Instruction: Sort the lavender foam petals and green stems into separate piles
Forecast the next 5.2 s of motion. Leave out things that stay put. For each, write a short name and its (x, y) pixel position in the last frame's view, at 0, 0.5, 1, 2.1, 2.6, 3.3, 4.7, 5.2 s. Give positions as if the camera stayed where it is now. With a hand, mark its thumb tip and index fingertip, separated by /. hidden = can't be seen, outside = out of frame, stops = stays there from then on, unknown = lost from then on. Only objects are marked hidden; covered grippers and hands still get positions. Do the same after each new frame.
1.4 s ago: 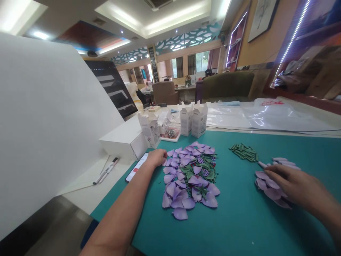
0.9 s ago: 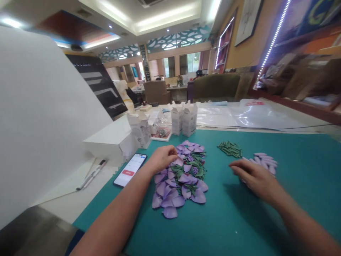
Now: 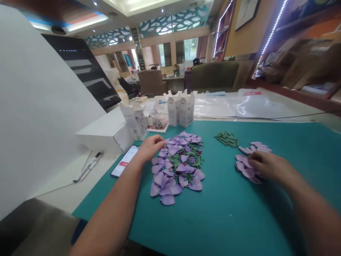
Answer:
pale lavender foam petal: hidden hidden hidden hidden hidden (174, 140) (211, 168) (254, 144)
left hand: (166, 143)/(165, 146) (164, 147)/(169, 147) (170, 151)/(174, 153) (167, 146)/(176, 146) (160, 147)/(168, 148) (178, 140)/(176, 137) (209, 163)/(208, 164) (186, 149)/(187, 152)
right hand: (251, 160)/(249, 164) (242, 156)/(240, 160) (237, 157)/(236, 161) (236, 156)/(234, 160) (235, 157)/(233, 161) (235, 156)/(233, 161) (213, 169)/(213, 168) (249, 150)/(248, 152)

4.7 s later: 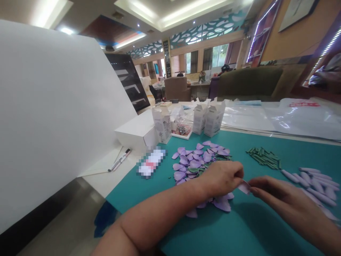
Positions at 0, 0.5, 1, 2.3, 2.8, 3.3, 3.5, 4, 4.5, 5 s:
pale lavender foam petal: (244, 188) (312, 170) (306, 192) hidden hidden hidden hidden hidden hidden hidden
pale lavender foam petal: hidden hidden hidden hidden hidden (207, 166) (204, 165) (229, 183) (301, 188) hidden
left hand: (242, 181)/(241, 182) (215, 160)/(216, 163) (205, 153)/(202, 156) (209, 172)/(205, 173) (205, 172)/(205, 175) (203, 163)/(203, 165) (203, 161)/(202, 163) (223, 176)/(221, 178) (208, 156)/(205, 159) (195, 158)/(199, 159)
right hand: (248, 189)/(247, 188) (303, 177)/(299, 179) (317, 192)/(312, 193) (278, 182)/(276, 186) (277, 183)/(274, 186) (275, 182)/(272, 185) (274, 183)/(272, 185) (238, 189)/(231, 181) (305, 187)/(302, 191) (294, 183)/(288, 186)

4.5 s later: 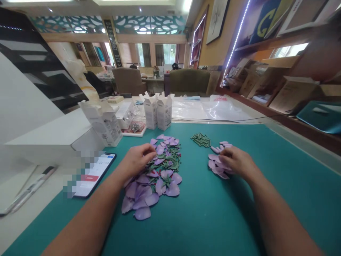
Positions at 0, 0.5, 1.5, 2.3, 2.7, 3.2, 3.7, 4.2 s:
pale lavender foam petal: hidden hidden hidden (146, 167) (163, 167) (209, 163) (215, 158) (215, 158)
left hand: (157, 153)/(155, 157) (148, 158)/(152, 157) (140, 176)/(145, 172) (143, 163)/(145, 164) (158, 165)/(159, 165) (164, 164)/(163, 167) (148, 158)/(148, 160) (140, 198)/(143, 188)
right hand: (222, 157)/(221, 161) (217, 157)/(215, 160) (212, 158)/(210, 160) (211, 158)/(209, 161) (192, 167)/(189, 167) (211, 159)/(210, 162) (227, 159)/(225, 160) (219, 158)/(218, 159)

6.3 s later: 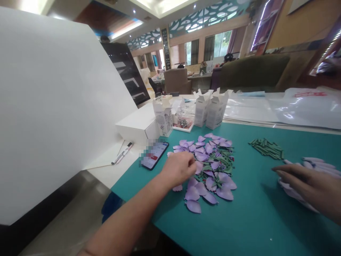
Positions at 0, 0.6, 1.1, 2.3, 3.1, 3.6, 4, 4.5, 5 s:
pale lavender foam petal: (198, 167) (253, 181) (319, 180) hidden hidden hidden hidden hidden hidden
left hand: (193, 165)/(191, 169) (230, 171)/(225, 177) (209, 148)/(203, 155) (233, 153)/(231, 146) (186, 154)/(192, 155) (197, 141)/(204, 140) (190, 146)/(194, 148) (178, 157)/(183, 159) (185, 145)/(191, 144)

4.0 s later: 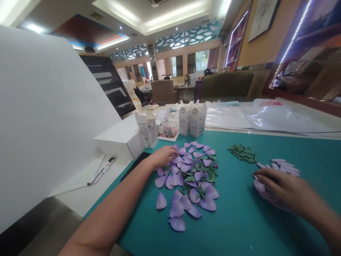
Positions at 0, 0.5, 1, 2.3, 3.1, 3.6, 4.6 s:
darker purple foam petal: hidden hidden hidden (191, 162) (222, 185) (305, 173) (331, 215)
left hand: (174, 157)/(178, 159) (162, 171)/(168, 172) (170, 156)/(177, 155) (192, 168)/(188, 168) (219, 195)/(223, 182) (197, 169)/(198, 170) (191, 184)/(192, 186)
right hand: (258, 176)/(254, 179) (256, 181)/(252, 179) (255, 180)/(251, 179) (231, 177)/(227, 177) (221, 190)/(214, 179) (290, 173)/(289, 169) (335, 185)/(330, 184)

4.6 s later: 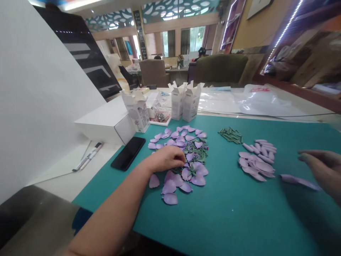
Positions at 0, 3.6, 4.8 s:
darker purple foam petal: hidden (177, 134) (314, 175)
left hand: (183, 164)/(184, 166) (176, 131)/(178, 131) (246, 164)/(240, 163)
right hand: (304, 158)/(300, 158) (280, 154)/(276, 154) (255, 154)/(237, 156)

